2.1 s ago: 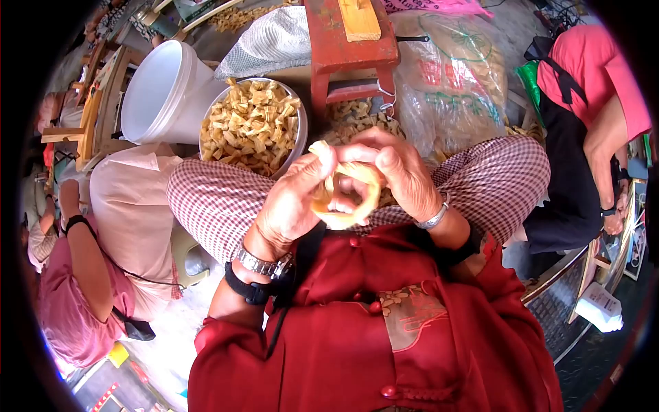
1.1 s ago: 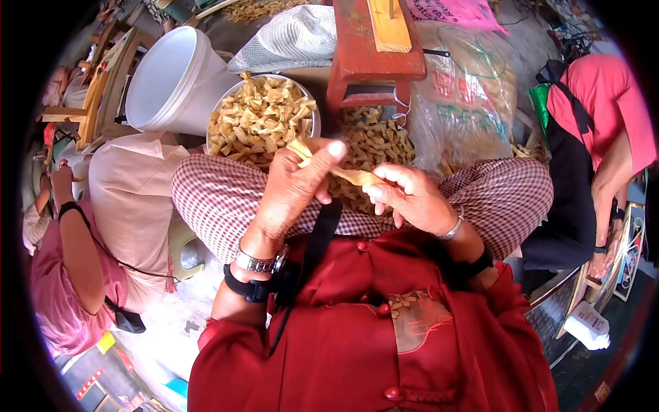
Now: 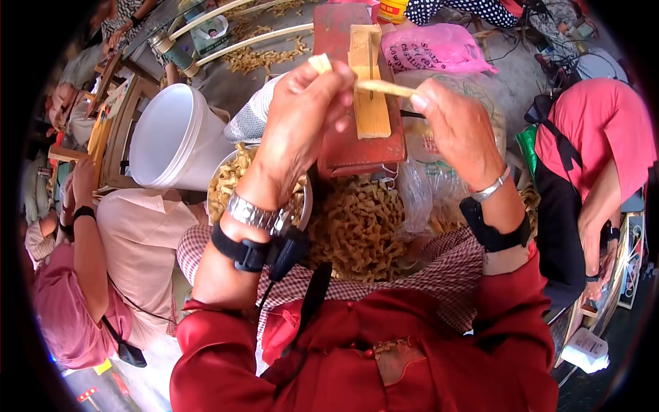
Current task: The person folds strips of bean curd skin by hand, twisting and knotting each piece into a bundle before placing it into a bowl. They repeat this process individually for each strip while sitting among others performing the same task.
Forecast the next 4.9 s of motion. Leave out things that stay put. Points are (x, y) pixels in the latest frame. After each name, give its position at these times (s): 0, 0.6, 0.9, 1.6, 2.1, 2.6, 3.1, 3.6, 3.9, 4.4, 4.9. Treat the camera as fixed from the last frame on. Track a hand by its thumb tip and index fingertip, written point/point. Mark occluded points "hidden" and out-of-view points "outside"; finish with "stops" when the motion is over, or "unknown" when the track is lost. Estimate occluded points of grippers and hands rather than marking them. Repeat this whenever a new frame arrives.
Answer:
pale yellow bean curd skin strip: (389, 89) (388, 137) (302, 277) (343, 251) (318, 299) (324, 295) (367, 277) (349, 263) (352, 231) (384, 65) (364, 176)
left hand: (347, 69)/(355, 74) (357, 117)/(343, 123) (346, 217)/(342, 226) (334, 254)/(334, 250) (320, 286)/(314, 273) (348, 300)/(352, 265) (298, 268)/(339, 271) (339, 245)/(345, 249) (307, 214)/(314, 209) (355, 53)/(355, 57) (340, 170)/(334, 176)
right hand: (417, 100)/(426, 101) (405, 152)/(404, 148) (325, 274)/(331, 273) (349, 238)/(344, 242) (328, 293)/(332, 276) (343, 282)/(339, 273) (411, 245)/(403, 253) (365, 269)/(364, 270) (386, 241)/(390, 247) (418, 71)/(425, 75) (380, 195)/(385, 191)

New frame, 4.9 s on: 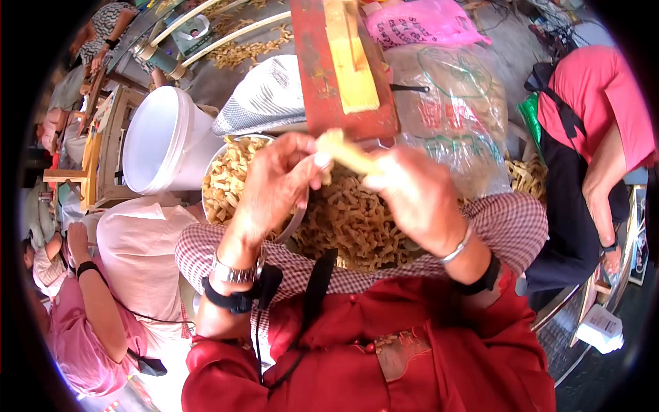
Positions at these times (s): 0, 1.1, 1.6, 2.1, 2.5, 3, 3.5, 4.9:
pale yellow bean curd skin strip: (352, 156) (353, 260) (342, 266) (352, 273) (347, 271) (341, 249) (341, 262) (362, 245)
left hand: (326, 153)/(322, 159) (342, 253)/(337, 275) (344, 263)/(338, 256) (372, 282)/(372, 244) (324, 256)/(371, 245) (293, 233)/(341, 228) (305, 258)/(317, 256) (330, 277)/(364, 254)
right hand: (372, 176)/(377, 170) (352, 252)/(352, 238) (348, 260)/(347, 259) (375, 253)/(362, 268) (378, 249)/(372, 226) (378, 255)/(387, 252) (384, 264)/(397, 261) (360, 243)/(355, 258)

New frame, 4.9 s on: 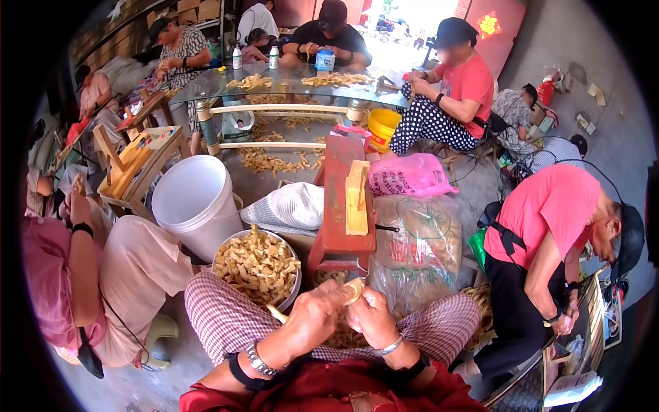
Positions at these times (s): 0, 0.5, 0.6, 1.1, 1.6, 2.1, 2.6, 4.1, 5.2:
pale yellow bean curd skin strip: (353, 290) (353, 291) (353, 287) (339, 286) (334, 285) (327, 287) (328, 293) (353, 303) (357, 301)
left hand: (331, 307)/(356, 290) (351, 296)/(355, 297) (350, 290)/(353, 293) (342, 280)/(338, 285) (334, 288)/(338, 288) (333, 292)/(333, 288) (330, 290)/(332, 294) (345, 312)/(354, 295) (342, 305)/(346, 301)
right hand: (352, 291)/(346, 301) (349, 305)/(345, 314) (349, 303)/(344, 309) (337, 303)/(342, 298) (335, 292)/(340, 287) (335, 300)/(331, 288) (338, 302)/(336, 285) (374, 286)/(368, 285) (367, 295)/(369, 292)

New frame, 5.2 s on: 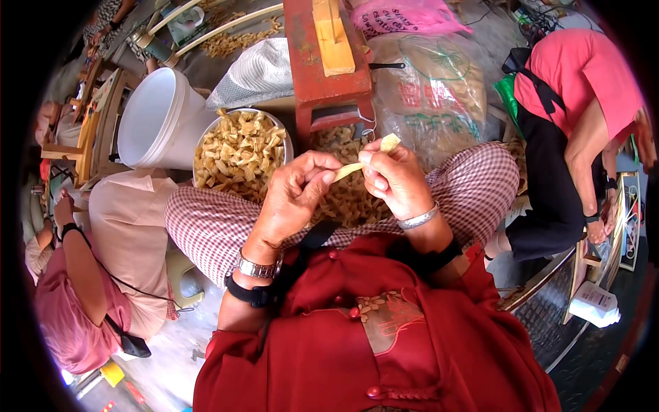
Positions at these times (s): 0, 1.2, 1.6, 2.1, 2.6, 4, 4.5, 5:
pale yellow bean curd skin strip: (352, 168) (332, 35) (341, 26) (337, 20) (333, 22) hidden hidden hidden
small bean curd skin knot: hidden (367, 26) (331, 67) (331, 67) (331, 67) (329, 142) hidden hidden
left hand: (332, 178)/(337, 170) (299, 28)/(298, 30) (340, 23)/(338, 16) (321, 19)/(319, 17) (318, 18)/(316, 20) (321, 138)/(322, 129) (330, 143)/(335, 126) (335, 147)/(343, 128)
right hand: (366, 156)/(368, 151) (356, 28)/(357, 30) (342, 16)/(343, 31) (358, 14)/(354, 22) (350, 18)/(348, 24) (403, 183)/(403, 189) (406, 166)/(402, 162) (408, 179)/(417, 174)

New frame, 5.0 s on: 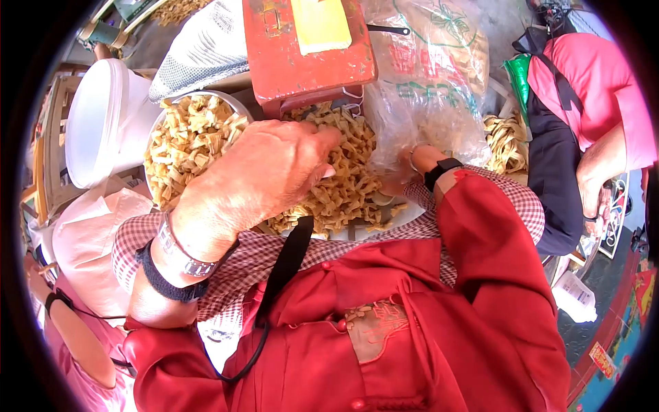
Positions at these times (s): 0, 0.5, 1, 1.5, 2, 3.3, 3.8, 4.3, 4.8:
pale yellow bean curd skin strip: hidden (302, 293) (347, 234) (341, 201) (399, 162) (411, 123) (389, 196) (367, 233) (349, 238)
left hand: (322, 170)/(332, 137) (366, 198)/(342, 189) (343, 193)/(352, 180) (324, 164)/(347, 150) (337, 204)/(384, 197) (333, 135)/(384, 162) (318, 127)/(321, 163) (395, 272)/(351, 280) (345, 217)/(335, 175)
right hand: (404, 172)/(414, 165) (345, 335)/(346, 318) (382, 203)/(363, 206) (386, 150)/(331, 171) (485, 93)/(456, 69) (455, 170)/(345, 168) (462, 163)/(412, 172) (400, 165)/(370, 169) (364, 168)/(350, 200)

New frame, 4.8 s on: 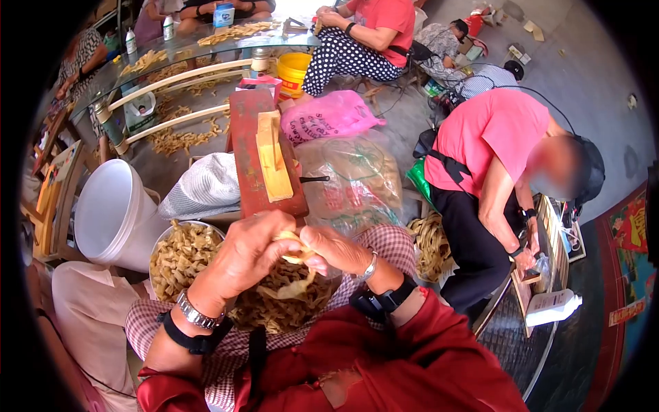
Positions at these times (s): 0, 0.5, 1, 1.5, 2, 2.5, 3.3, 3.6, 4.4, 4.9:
pale yellow bean curd skin strip: (297, 263) (266, 204) (263, 202) (285, 203) (279, 205) (285, 193) (300, 170) (249, 251) (277, 225) (277, 215)
left hand: (293, 247)/(288, 233) (260, 205)/(266, 167) (254, 170)/(273, 170) (228, 166)/(267, 178) (262, 187)/(270, 197) (248, 174)/(248, 176) (260, 172)/(255, 185) (283, 222)/(294, 242) (266, 221)/(272, 207) (270, 217)/(284, 193)
right hand: (298, 234)/(297, 256) (278, 183)/(261, 202) (273, 166)/(260, 177) (298, 206)/(309, 210) (291, 211)/(290, 212) (296, 194)/(303, 208) (298, 167)/(303, 176) (263, 252)/(270, 249) (277, 203)/(277, 221) (287, 210)/(285, 214)

